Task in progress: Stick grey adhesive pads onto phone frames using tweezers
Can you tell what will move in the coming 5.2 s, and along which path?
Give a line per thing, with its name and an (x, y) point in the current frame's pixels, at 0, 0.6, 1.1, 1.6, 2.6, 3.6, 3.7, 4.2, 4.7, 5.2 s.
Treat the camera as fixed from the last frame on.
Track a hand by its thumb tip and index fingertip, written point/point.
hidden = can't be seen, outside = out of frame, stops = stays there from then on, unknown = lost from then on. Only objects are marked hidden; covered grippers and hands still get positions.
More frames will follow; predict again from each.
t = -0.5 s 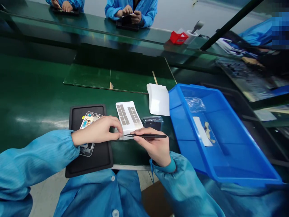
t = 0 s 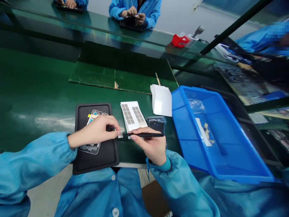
black tweezers: (144, 135) (123, 131) (114, 131) (109, 125) (108, 125) (108, 126) (107, 126) (107, 126) (107, 126) (110, 124)
phone frame with blue strips: (94, 132) (95, 134) (98, 140) stops
grey adhesive pad: (121, 134) (100, 136) (93, 136) (90, 130) (90, 128) (90, 128) (91, 128) (90, 129) (91, 129) hidden
left hand: (119, 132)/(120, 135) (101, 115)/(102, 112) (97, 115)/(93, 116) (80, 124)/(81, 124) (80, 125)/(82, 124) (80, 125)/(82, 124) (80, 125)/(82, 124) (84, 134)/(88, 129) (84, 135)/(90, 129) (85, 136)/(92, 129)
right hand: (130, 134)/(132, 133) (110, 133)/(112, 132) (103, 132)/(104, 131) (98, 126)/(99, 126) (97, 127)/(98, 126) (97, 127)/(98, 127) (97, 127)/(98, 127) (97, 128)/(98, 126) (97, 127)/(98, 126) (99, 125)/(100, 124)

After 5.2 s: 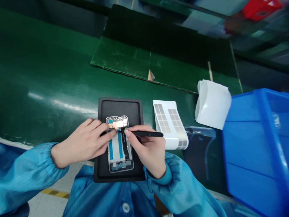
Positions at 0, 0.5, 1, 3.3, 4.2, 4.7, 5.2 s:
black tweezers: (142, 133) (144, 133) (144, 133) (177, 175) (199, 133) (190, 132) (191, 132)
black tray: hidden (188, 46) (188, 46) hidden (125, 141) stops
phone frame with blue strips: hidden (184, 48) (184, 48) hidden (120, 116) stops
left hand: (107, 139)/(115, 131) (107, 146)/(113, 141) (107, 146)/(115, 138) unknown
right hand: (127, 132)/(128, 130) (128, 131)/(129, 130) (128, 131)/(130, 129) (168, 175)/(166, 174) (187, 132)/(182, 128) (178, 130)/(177, 127) (177, 130)/(177, 127)

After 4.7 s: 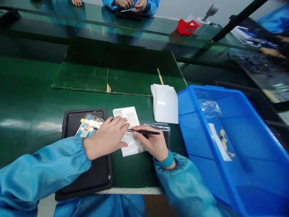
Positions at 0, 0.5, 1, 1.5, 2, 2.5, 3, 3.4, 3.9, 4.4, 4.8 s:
black tweezers: (143, 131) (144, 132) (151, 135) (150, 158) (136, 158) (127, 148) (103, 136) (98, 130) stops
black tray: (86, 154) (86, 154) (86, 154) (86, 154) (86, 154) (86, 147) (87, 149) (86, 147) (84, 147) stops
phone frame with blue strips: (88, 130) (88, 130) (88, 130) (88, 130) (88, 130) (88, 136) (87, 146) (85, 146) (80, 145) stops
grey adhesive pad: hidden hidden (127, 135) (119, 154) (108, 156) (101, 149) (81, 143) (77, 138) (78, 136) stops
left hand: (126, 143)/(130, 127) (126, 143)/(129, 127) (126, 145)/(129, 126) (115, 152)/(116, 155) (105, 155)/(106, 157) (77, 129)/(72, 133) (76, 145)/(71, 153) (74, 145)/(71, 153) (72, 144)/(66, 153) (70, 143)/(64, 151) (71, 143)/(65, 151)
right hand: (134, 132)/(134, 129) (134, 132)/(134, 130) (138, 135)/(139, 132) (132, 156)/(134, 153) (118, 156)/(121, 153) (112, 146)/(115, 145) (89, 138)/(92, 137) (85, 133)/(87, 132) stops

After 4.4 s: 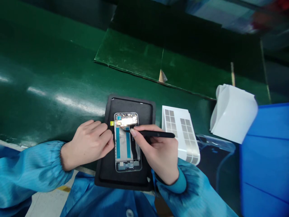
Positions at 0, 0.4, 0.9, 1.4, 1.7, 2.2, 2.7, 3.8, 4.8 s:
black tweezers: (152, 133) (151, 133) (151, 134) (152, 133) (154, 133) (154, 133) (154, 131) outside outside
left hand: (112, 134)/(104, 141) (112, 134)/(104, 141) (115, 139)/(120, 130) (116, 141)/(121, 129) (116, 141)/(122, 129) (112, 141)/(120, 135) (114, 140)/(121, 130) (216, 151)/(221, 137) (232, 156)/(224, 153)
right hand: (133, 130)/(134, 129) (133, 130)/(134, 129) (133, 130)/(134, 130) (135, 130)/(136, 129) (136, 130)/(137, 128) (137, 130)/(137, 128) (138, 129)/(138, 127) (268, 192)/(268, 186) (262, 175)/(270, 174)

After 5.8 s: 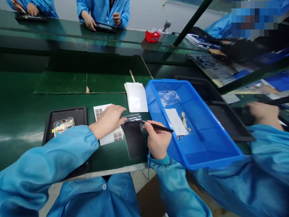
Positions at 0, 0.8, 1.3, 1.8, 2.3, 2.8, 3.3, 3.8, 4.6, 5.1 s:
black tweezers: (157, 126) (77, 119) (74, 117) (74, 119) (74, 119) (78, 118) (79, 119) (78, 119) (80, 116) (98, 145)
black tray: (65, 140) (65, 140) (65, 140) (65, 140) (65, 140) (65, 140) (65, 140) (65, 140) (47, 146) outside
phone frame with blue strips: (64, 130) (64, 130) (64, 130) (64, 130) (64, 130) (64, 130) (64, 130) (64, 130) (48, 143) outside
left hand: (123, 118)/(124, 112) (54, 133)/(59, 127) (54, 133)/(60, 128) (55, 133)/(60, 128) (55, 134)/(61, 127) (58, 137)/(63, 128) (56, 149)/(64, 135) (56, 150)/(64, 137) (27, 142)/(22, 148) (70, 82)/(66, 84)
right hand: (145, 122)/(146, 121) (65, 122)/(69, 123) (64, 122)/(68, 122) (64, 122)/(67, 122) (65, 122)/(67, 123) (68, 119)/(71, 118) (69, 120)/(71, 119) (68, 120)/(70, 119) (67, 118)/(68, 119) (90, 147)/(87, 147)

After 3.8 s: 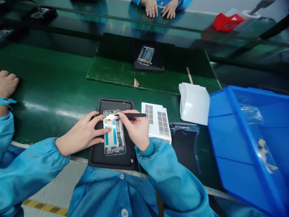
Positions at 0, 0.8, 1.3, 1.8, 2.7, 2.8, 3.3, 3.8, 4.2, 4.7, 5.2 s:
black tweezers: (131, 115) (138, 114) (162, 156) (175, 162) (197, 172) (202, 168) (170, 127) (167, 129) (167, 128) (180, 133) (179, 150)
black tray: (113, 134) (96, 133) (53, 119) (53, 119) hidden hidden hidden hidden hidden hidden hidden
phone frame with blue strips: (114, 133) (99, 131) (59, 114) (59, 114) hidden hidden hidden hidden hidden hidden hidden
black tray: (149, 55) (149, 55) (149, 55) (137, 75) (107, 126) (108, 124) (112, 130) stops
phone frame with blue strips: (146, 55) (146, 55) (146, 55) (134, 76) (104, 125) (105, 124) (111, 125) stops
grey adhesive pad: hidden hidden hidden hidden hidden hidden hidden hidden hidden (150, 130) (141, 141)
left hand: (103, 139)/(110, 129) (79, 123)/(74, 127) (122, 72)/(115, 72) unknown
right hand: (121, 114)/(121, 113) (127, 114)/(125, 114) (154, 155)/(152, 154) unknown

